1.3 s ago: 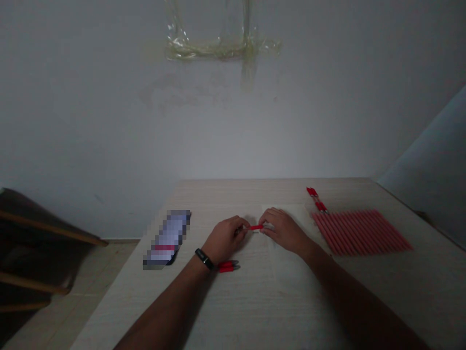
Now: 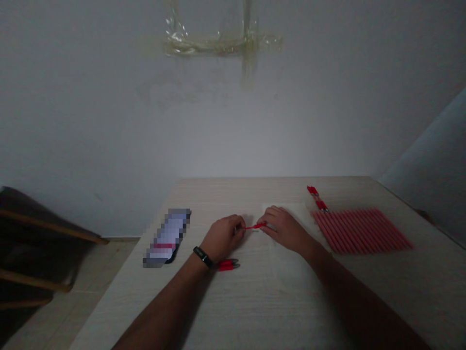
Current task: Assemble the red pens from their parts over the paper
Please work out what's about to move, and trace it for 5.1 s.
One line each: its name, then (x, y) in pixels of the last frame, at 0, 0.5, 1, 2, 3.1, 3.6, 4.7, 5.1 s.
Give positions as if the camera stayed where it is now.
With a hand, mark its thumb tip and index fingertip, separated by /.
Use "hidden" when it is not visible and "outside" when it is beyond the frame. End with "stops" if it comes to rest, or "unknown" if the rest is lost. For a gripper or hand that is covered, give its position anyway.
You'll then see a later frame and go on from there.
red pen grip section: (259, 226) (263, 218) (245, 231) stops
thin red ink refill: (249, 228) (239, 210) (240, 211) (250, 223) (251, 223) stops
left hand: (243, 230)/(245, 232) (231, 217)/(231, 219) (233, 217)/(233, 219) (240, 227)/(241, 228) (231, 222)/(240, 215) (233, 221)/(241, 216) (248, 241)/(251, 238) (248, 241)/(252, 240)
right hand: (261, 228)/(259, 228) (266, 218)/(265, 219) (246, 235)/(247, 233) (262, 223)/(262, 221) (262, 224)/(263, 224) (269, 225)/(266, 222) (263, 241)/(261, 240) (263, 243)/(260, 241)

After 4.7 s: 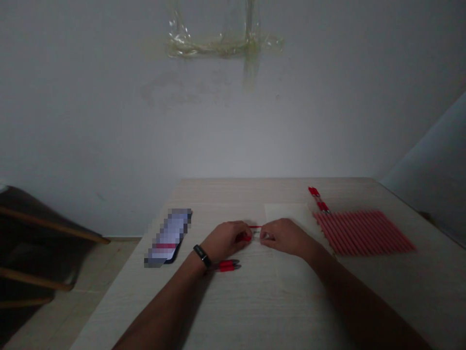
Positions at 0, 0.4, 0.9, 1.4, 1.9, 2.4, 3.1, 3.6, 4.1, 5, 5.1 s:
clear pen barrel with red clip: (245, 238) (246, 238) (248, 240) (246, 242) (241, 240) (241, 240) (248, 243) (245, 243) (243, 245) (261, 245) (261, 245)
left hand: (249, 242)/(252, 239) (249, 242)/(253, 241) (252, 245)/(254, 241) (248, 247)/(248, 245) (246, 245)/(246, 243) (245, 246)/(245, 244) (251, 249)/(254, 248) (246, 249)/(249, 248) (240, 249)/(242, 248) (258, 250)/(260, 248) (259, 249)/(261, 248)
right hand: (264, 242)/(262, 240) (263, 244)/(261, 242) (262, 244)/(259, 242) (264, 242)/(261, 242) (271, 237)/(269, 236) (270, 238)/(269, 236) (264, 249)/(261, 247) (268, 244)/(266, 244) (255, 240)/(255, 241) (266, 224)/(267, 226) (267, 224)/(267, 226)

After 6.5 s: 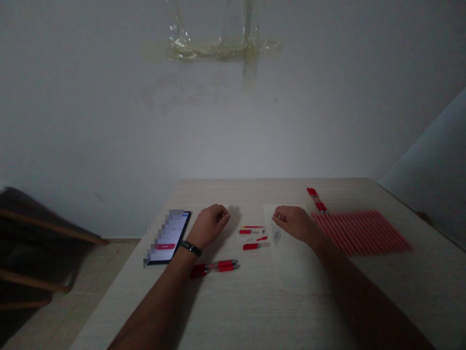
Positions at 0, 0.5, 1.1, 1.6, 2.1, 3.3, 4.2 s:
clear pen barrel with red clip: (256, 246) (256, 246) (256, 246) (256, 246) (256, 246) (256, 246) (246, 236)
small red pen plunger: (262, 238) (262, 238) (262, 238) (262, 238) (259, 233) (260, 230) (265, 223)
left hand: (229, 215)/(227, 219) (237, 223)/(238, 222) (247, 240)/(249, 242) (245, 240)/(247, 242) (248, 236)/(250, 237) (257, 241)/(254, 235) (247, 240)/(251, 236)
right hand: (276, 218)/(277, 221) (273, 224)/(272, 226) (270, 238)/(267, 237) (270, 238)/(267, 237) (266, 235)/(264, 233) (262, 234)/(260, 233) (267, 226)/(266, 225)

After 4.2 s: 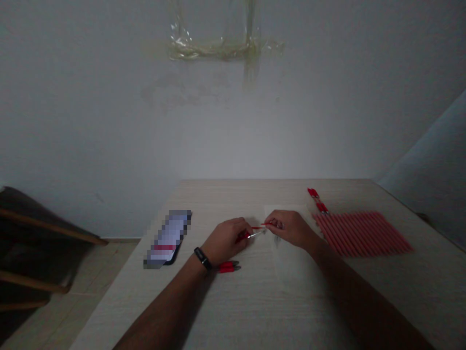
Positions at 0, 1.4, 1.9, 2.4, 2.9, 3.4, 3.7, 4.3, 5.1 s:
red pen grip section: hidden hidden hidden (247, 232) (255, 230) (257, 229) (259, 228) (263, 216) (261, 223)
clear pen barrel with red clip: (248, 236) (247, 235) (250, 244) (248, 245) (248, 245) (250, 244) (250, 245) (238, 224) (245, 226)
left hand: (248, 241)/(253, 237) (247, 239)/(254, 235) (249, 249)/(254, 248) (241, 234)/(243, 232) (249, 233)/(251, 234) (253, 241)/(254, 223) (250, 251)/(252, 234) (244, 229)/(246, 226) (245, 229)/(249, 229)
right hand: (268, 226)/(267, 226) (269, 224)/(268, 227) (268, 226)/(267, 229) (267, 224)/(267, 228) (260, 232)/(261, 230) (263, 230)/(264, 230) (267, 228)/(267, 228) (271, 217)/(271, 217) (268, 224)/(267, 224)

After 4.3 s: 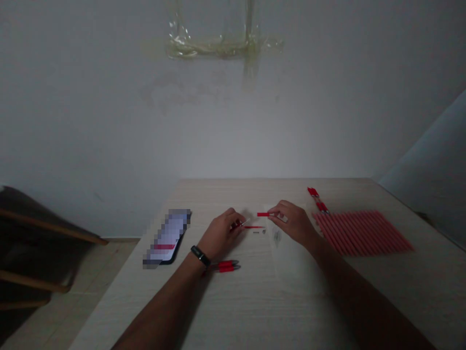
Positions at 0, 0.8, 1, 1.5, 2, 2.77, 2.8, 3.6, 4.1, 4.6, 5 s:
red pen grip section: (263, 215) (260, 222) (260, 223) (259, 225) (260, 223) (260, 225) (260, 225) (258, 226) (258, 242) (259, 245) (236, 212)
thin red ink refill: (253, 227) hidden hidden hidden hidden hidden hidden hidden (254, 227) (257, 220) (265, 208)
clear pen barrel with red clip: (237, 224) (245, 226) (245, 226) (245, 227) (245, 226) (246, 227) (246, 227) (246, 228) (247, 241) (247, 243) (227, 218)
left hand: (244, 228)/(246, 226) (244, 228)/(248, 228) (244, 227)/(248, 227) (246, 229)/(249, 227) (246, 228)/(249, 227) (246, 228)/(250, 227) (246, 228)/(250, 227) (245, 231)/(250, 229) (245, 241)/(248, 244) (247, 244)/(252, 244) (229, 220)/(230, 219)
right hand: (270, 216)/(270, 216) (268, 223)/(266, 223) (266, 221)/(268, 226) (264, 223)/(267, 229) (263, 228)/(264, 223) (263, 226)/(266, 226) (263, 226)/(267, 227) (263, 227)/(266, 228) (266, 226)/(266, 227) (268, 221)/(268, 222) (277, 210)/(277, 212)

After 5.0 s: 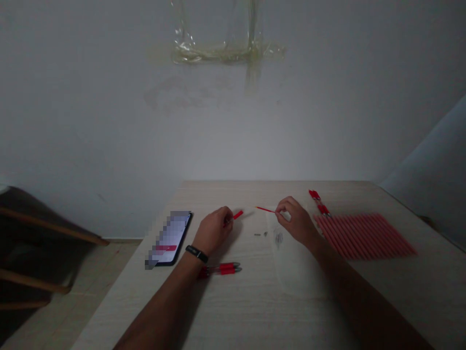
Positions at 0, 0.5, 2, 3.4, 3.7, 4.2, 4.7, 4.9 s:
red pen grip section: (238, 214) (237, 214) (254, 225) (251, 225) (252, 226) stops
thin red ink refill: (267, 210) (265, 214) (262, 224) hidden hidden hidden hidden hidden
clear pen barrel with red clip: (229, 220) (229, 220) (242, 227) (240, 227) (241, 228) stops
small metal spring: (258, 234) (258, 234) (258, 234) (263, 222) (263, 223) (264, 223) (261, 225) hidden
left hand: (231, 222)/(232, 222) (229, 222)/(231, 221) (243, 229)/(246, 229) (241, 228)/(244, 229) (242, 229)/(246, 229) stops
right hand: (279, 212)/(279, 215) (277, 215)/(276, 217) (263, 226)/(263, 226) (268, 224)/(265, 222) (267, 226)/(264, 225) (268, 225)/(266, 224) (265, 227)/(263, 228) (263, 229)/(260, 230)

